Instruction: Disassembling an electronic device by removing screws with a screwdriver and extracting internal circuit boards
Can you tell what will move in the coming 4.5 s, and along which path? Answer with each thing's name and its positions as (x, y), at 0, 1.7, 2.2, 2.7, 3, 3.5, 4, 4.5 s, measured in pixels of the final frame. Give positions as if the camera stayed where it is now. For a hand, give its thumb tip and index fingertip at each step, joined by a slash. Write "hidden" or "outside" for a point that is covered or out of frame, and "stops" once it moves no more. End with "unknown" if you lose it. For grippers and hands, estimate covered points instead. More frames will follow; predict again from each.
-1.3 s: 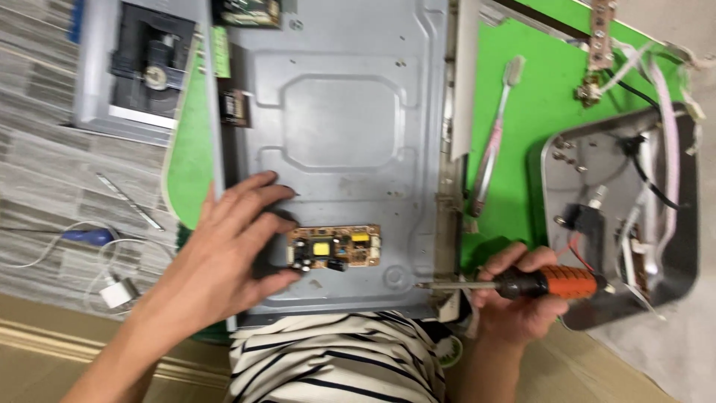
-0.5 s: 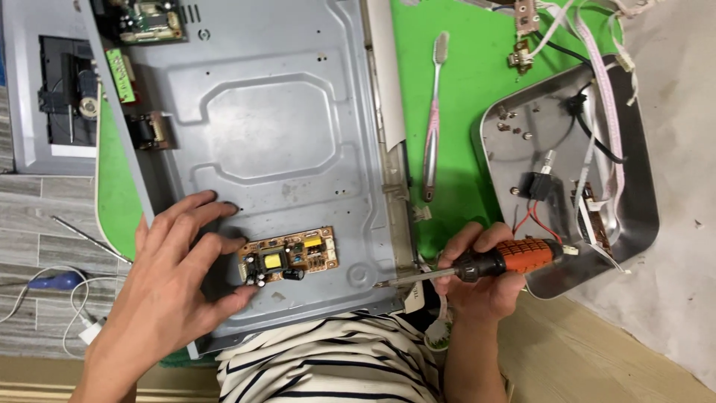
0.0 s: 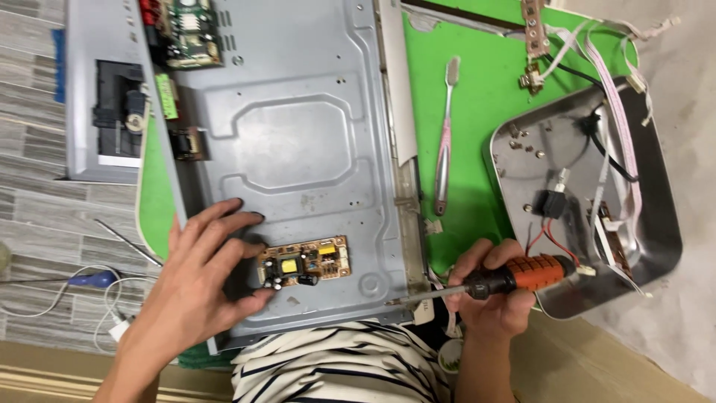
orange and black screwdriver: (497, 281) (500, 276) (505, 282) (508, 287) (522, 294) (519, 292) (507, 292) (509, 287)
narrow brown circuit board with metal connector: (535, 34) (535, 34) (535, 34) (535, 34) (535, 34) (533, 26) (693, 16) (372, 188)
left hand: (274, 295)/(257, 256) (187, 113)/(154, 85) unknown
right hand: (525, 299)/(489, 266) (522, 289)/(484, 265) (539, 297)/(492, 265) (533, 304)/(490, 269) (550, 312)/(499, 276) (550, 314)/(497, 277) (533, 310)/(487, 274) (531, 306)/(488, 272)

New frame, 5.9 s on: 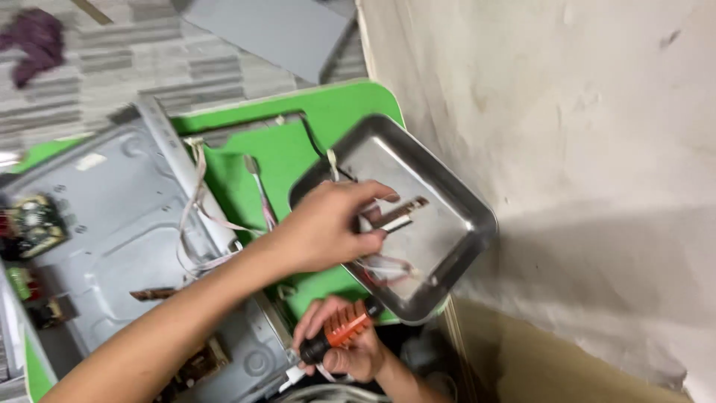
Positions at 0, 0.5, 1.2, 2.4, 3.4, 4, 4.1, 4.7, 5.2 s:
orange and black screwdriver: (323, 341) (314, 343) (333, 317) (327, 319) (329, 316) (325, 317) (325, 317) (317, 318) (307, 322)
digital display board with ribbon cables: (394, 216) (79, 234) outside outside outside outside outside outside outside
left hand: (376, 240)/(392, 204) (118, 252)/(83, 222) outside outside/(29, 238) (27, 248)/(5, 212) (22, 267)/(19, 234) (13, 269)/(18, 234) (3, 269)/(6, 239) outside
right hand: (329, 363)/(314, 337) (314, 349)/(308, 335) (326, 320)/(327, 306) (339, 315)/(323, 303) (331, 314)/(325, 303) (332, 322)/(322, 304) (331, 318)/(322, 302) (321, 320)/(316, 306) (310, 330)/(308, 311)

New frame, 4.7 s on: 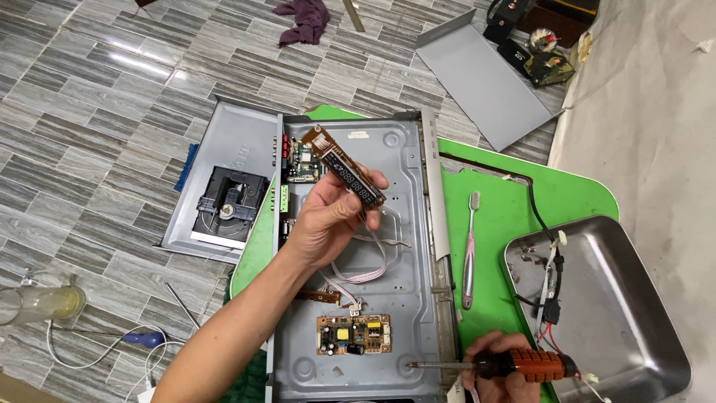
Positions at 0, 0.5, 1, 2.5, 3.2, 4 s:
orange and black screwdriver: (503, 364) (501, 364) (504, 364) (504, 367) (501, 366) (583, 397)
digital display board with ribbon cables: (345, 168) (344, 166) (346, 168) (386, 188) (391, 190) (383, 176)
left hand: (360, 199)/(365, 178) (361, 205)/(365, 191) (365, 205)/(368, 195) (395, 220)/(370, 210) (399, 223)/(376, 211) (392, 214)/(379, 207)
right hand: (518, 370)/(496, 350) (516, 374)/(496, 352) (520, 377)/(497, 353) (518, 377)/(496, 354) (516, 377)/(495, 353) outside/(594, 390)

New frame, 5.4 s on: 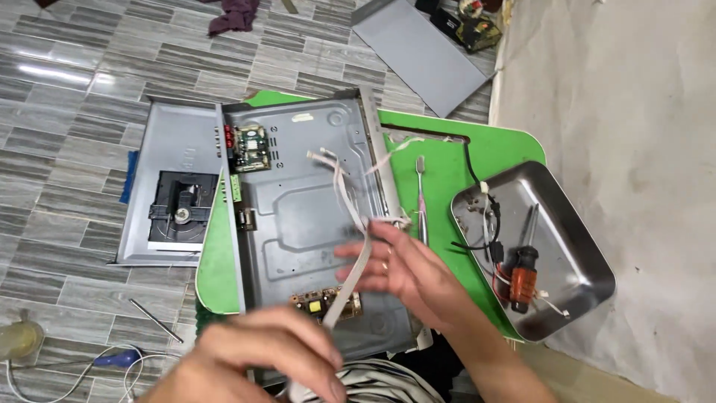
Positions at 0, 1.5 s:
left hand: outside (386, 389)/(384, 367)
right hand: (395, 240)/(365, 228) (459, 317)/(441, 284)

